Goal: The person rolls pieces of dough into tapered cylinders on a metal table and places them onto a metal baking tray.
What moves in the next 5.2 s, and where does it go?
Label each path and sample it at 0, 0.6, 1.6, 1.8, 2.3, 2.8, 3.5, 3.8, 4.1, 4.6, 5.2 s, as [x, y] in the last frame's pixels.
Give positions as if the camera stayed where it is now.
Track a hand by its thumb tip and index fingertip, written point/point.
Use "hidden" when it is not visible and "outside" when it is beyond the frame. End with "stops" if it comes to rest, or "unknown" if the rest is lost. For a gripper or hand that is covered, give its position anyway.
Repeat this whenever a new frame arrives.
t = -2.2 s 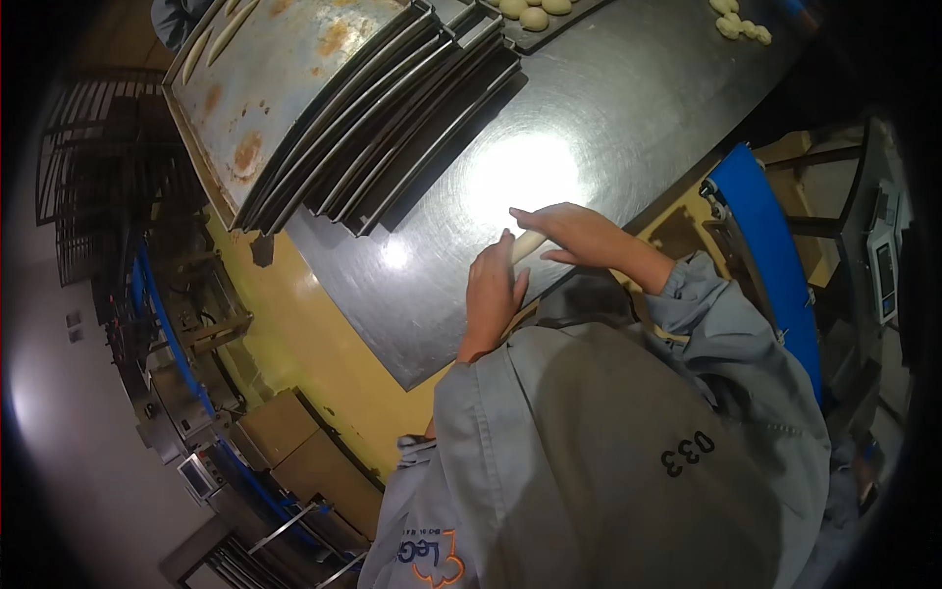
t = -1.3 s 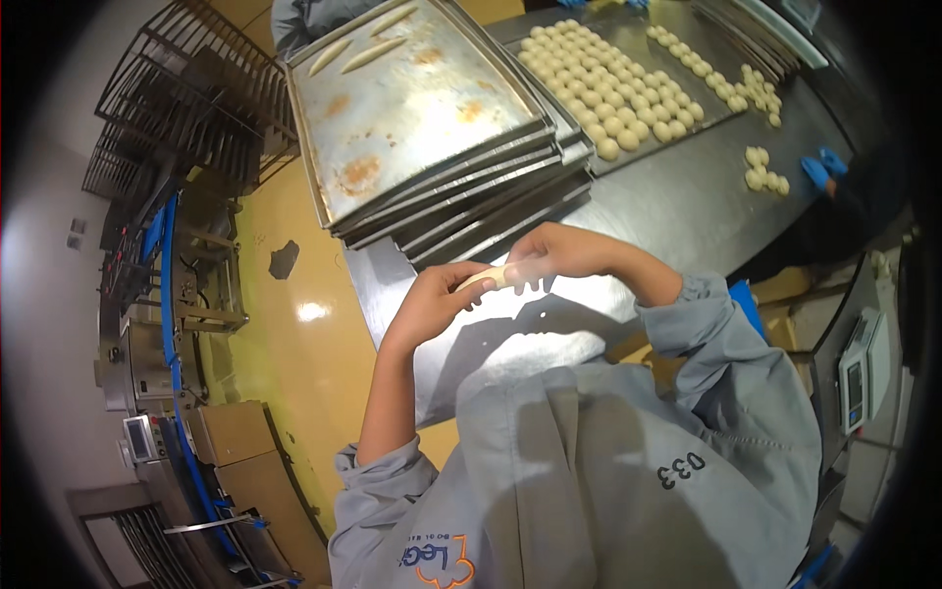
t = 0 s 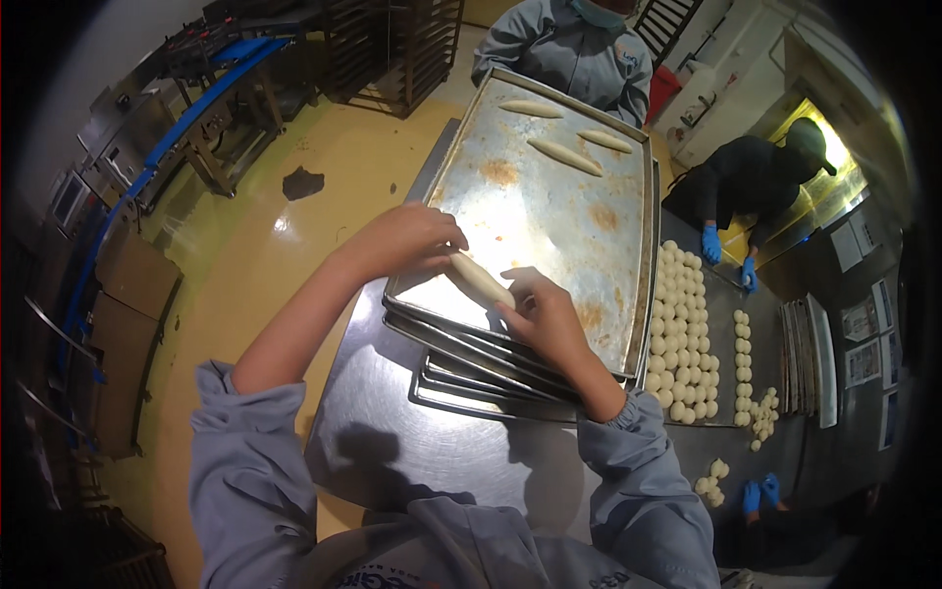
pale dough piece: [633, 396] [633, 396] [633, 396] [633, 396] [633, 396] [625, 391] [533, 505] [477, 485] [476, 490] [474, 473] [471, 477]
left hand: [447, 261]/[456, 248] [435, 252]/[436, 248] [454, 291]/[474, 265] [426, 300]/[455, 239] [372, 449]/[369, 421] [378, 460]/[386, 437] [475, 470]/[499, 473] [474, 490]/[473, 470] [467, 497]/[469, 476] [452, 469]/[453, 462] [420, 483]/[440, 474]
right hand: [497, 309]/[504, 292] [508, 319]/[514, 307] [478, 312]/[490, 297] [496, 343]/[513, 327] [619, 438]/[632, 435] [605, 389]/[643, 373] [521, 508]/[545, 468] [483, 516]/[505, 483] [480, 504]/[487, 484] [497, 479]/[501, 471] [497, 507]/[493, 489]

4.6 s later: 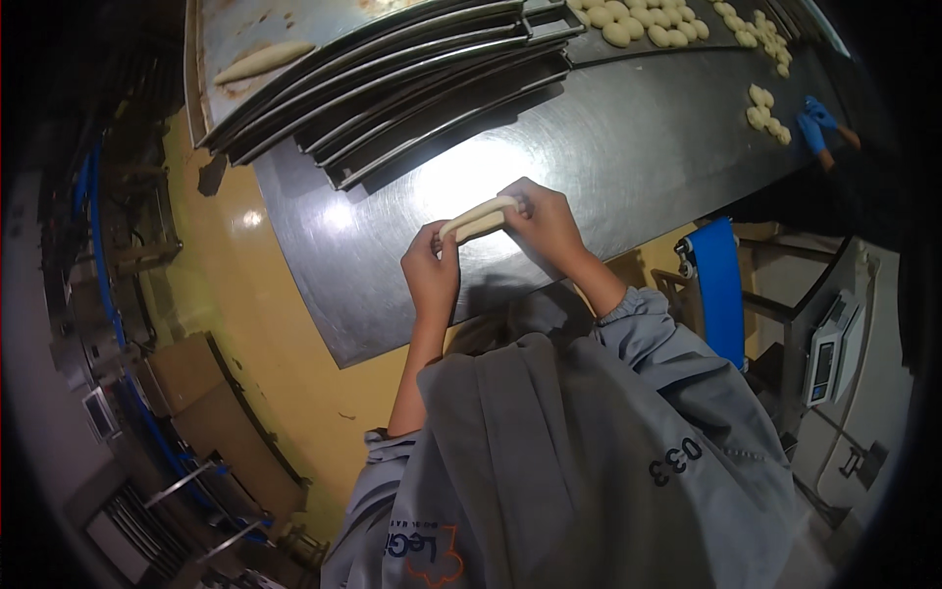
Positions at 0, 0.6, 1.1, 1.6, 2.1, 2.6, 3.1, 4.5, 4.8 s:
pale dough piece: [478, 219] [484, 228] [485, 227] [487, 236] [483, 238] [493, 260] [497, 270] [486, 239] [491, 252]
left hand: [453, 233]/[450, 226] [441, 275]/[450, 249] [436, 258]/[429, 228] [495, 287]/[491, 252] [465, 223]/[466, 210] [489, 272]/[481, 245] [489, 279]/[480, 256] [473, 235]/[458, 197] [486, 264]/[469, 214]
right hand: [505, 208]/[505, 197] [539, 243]/[517, 225] [549, 220]/[536, 194] [515, 275]/[498, 249] [484, 216]/[471, 186] [504, 270]/[489, 233] [508, 274]/[495, 240] [494, 227]/[472, 181] [505, 259]/[478, 218]

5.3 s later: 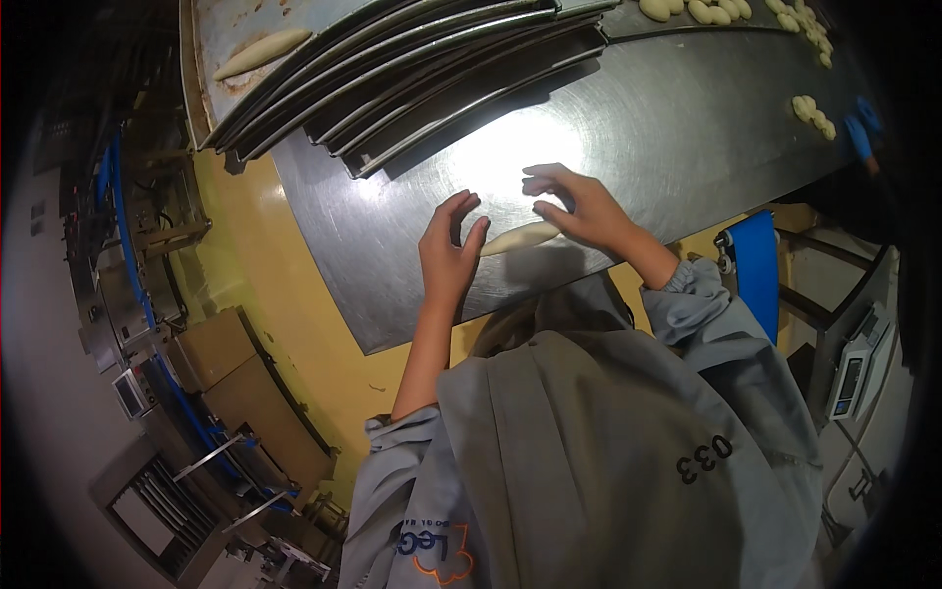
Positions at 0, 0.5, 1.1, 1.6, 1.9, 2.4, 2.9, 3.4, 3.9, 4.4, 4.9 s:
pale dough piece: [520, 237] [521, 245] [530, 280] [531, 255] [523, 231] [525, 220] [522, 218] [526, 218] [520, 223] [527, 247] [522, 239]
left hand: [485, 221]/[467, 191] [514, 247]/[481, 187] [523, 290]/[516, 240] [517, 270]/[509, 241] [498, 237]/[504, 232] [497, 245]/[491, 218] [488, 242]/[485, 233] [456, 259]/[468, 237] [502, 215]/[491, 182] [519, 260]/[510, 230] [506, 226]/[498, 192]
right hand: [539, 215]/[524, 173] [532, 244]/[511, 196] [548, 287]/[521, 250] [553, 254]/[534, 223] [538, 227]/[534, 227] [558, 222]/[541, 191] [567, 218]/[560, 205] [598, 212]/[586, 193] [530, 206]/[508, 178] [542, 255]/[524, 224] [539, 217]/[517, 193]

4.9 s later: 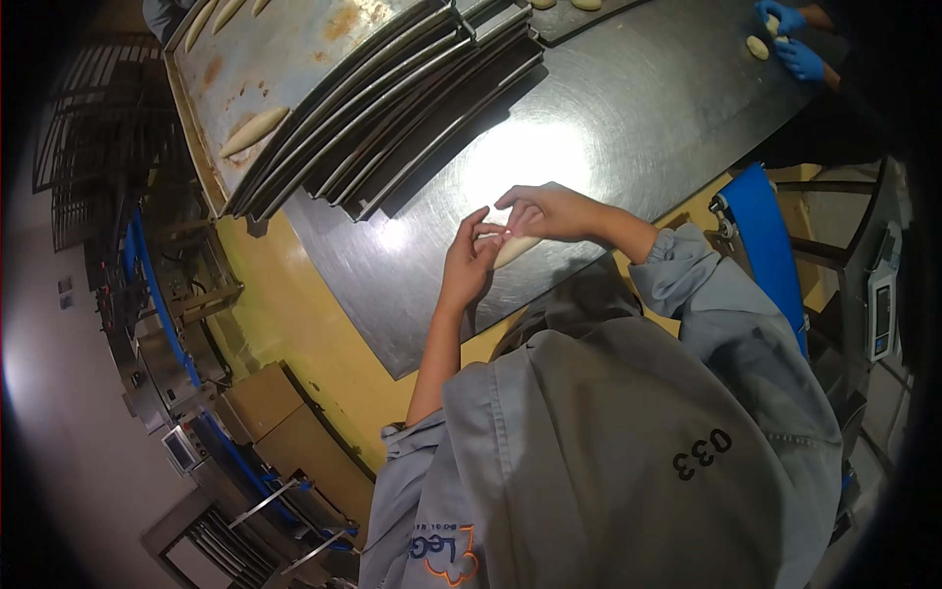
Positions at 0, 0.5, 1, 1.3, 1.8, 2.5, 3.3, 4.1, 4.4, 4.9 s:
pale dough piece: [515, 249] [524, 258] [523, 259] [506, 251] [394, 78] [338, 49] [336, 49] [332, 37] stops
left hand: [498, 240]/[487, 210] [505, 256]/[493, 225] [514, 272]/[506, 249] [494, 258]/[495, 251] [359, 113]/[359, 93] [299, 82]/[300, 59] [287, 82]/[285, 78] [224, 152]/[195, 127] [447, 271]/[422, 249] [483, 300]/[463, 275]
right hand: [525, 225]/[500, 207] [533, 246]/[513, 219] [540, 259]/[524, 249] [523, 255]/[521, 258] [408, 86]/[382, 66] [365, 49]/[364, 35] [396, 28]/[397, 25] [417, 12]/outside [561, 36]/[562, 20] [537, 15]/outside

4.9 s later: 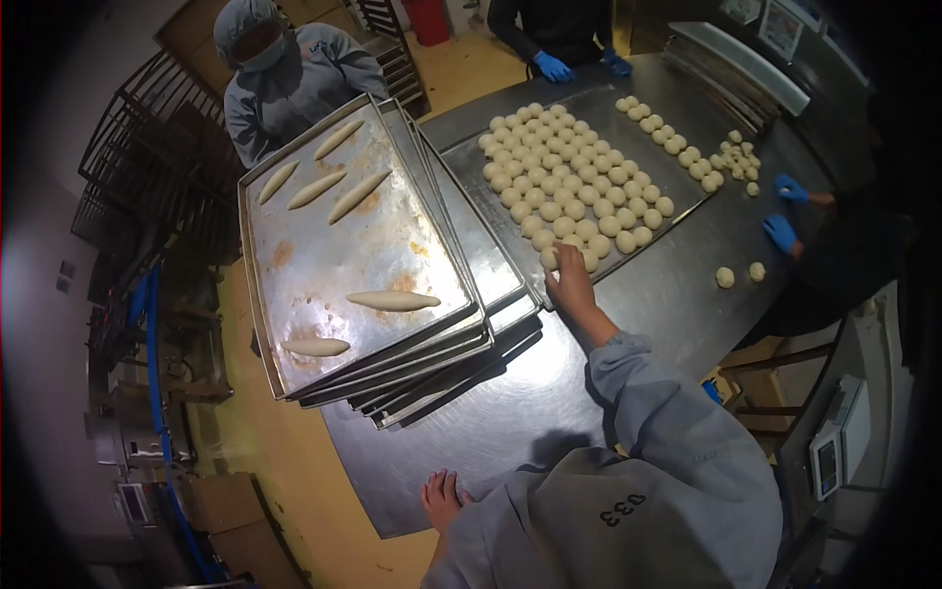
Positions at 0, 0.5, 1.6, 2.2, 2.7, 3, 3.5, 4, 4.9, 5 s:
pale dough piece: [551, 258] [548, 256] [487, 468] [487, 451] [487, 444] [487, 447] [487, 447] [489, 459] [486, 495] [494, 499]
left hand: [464, 494]/[451, 475] [465, 497]/[453, 479] [473, 471]/[478, 453] [477, 455]/[474, 445] [469, 459]/[472, 451] [455, 477]/[457, 459] [492, 476]/[485, 453] [470, 474]/[467, 453] [494, 499]/[489, 478] [496, 503]/[491, 482]
right hand: [546, 273]/[555, 244] [546, 268]/[546, 227] [491, 472]/[486, 440] [499, 443]/[497, 433] [516, 443]/[508, 435] [538, 449]/[522, 432] [505, 468]/[490, 452] [517, 450]/[503, 441] [503, 494]/[486, 473] [504, 498]/[489, 474]

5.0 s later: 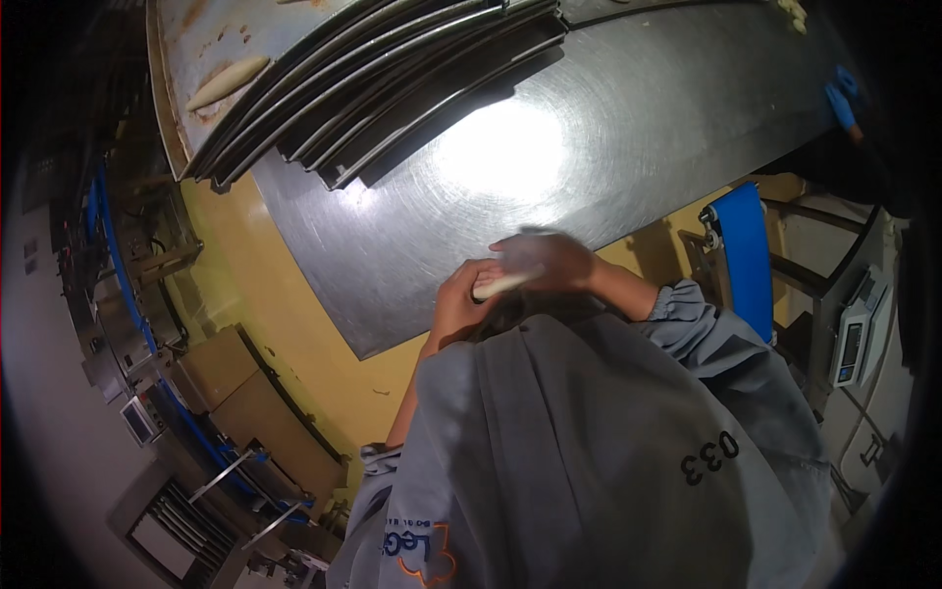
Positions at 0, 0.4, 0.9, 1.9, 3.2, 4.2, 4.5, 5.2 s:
pale dough piece: [502, 284] [486, 222] [486, 220] [494, 253] [494, 239] [490, 216] [487, 212] [489, 236]
left hand: [503, 291]/[495, 260] [478, 235]/[467, 205] [452, 242]/[447, 227] [487, 268]/[474, 235] [477, 232]/[455, 190] [473, 241]/[459, 215] [447, 217]/[442, 194] [489, 250]/[472, 213]
right hand: [515, 283]/[493, 247] [501, 227]/[479, 191] [530, 215]/[515, 199] [513, 258]/[485, 221] [492, 223]/[476, 189] [521, 222]/[509, 195] [505, 186]/[493, 164] [503, 244]/[481, 198]

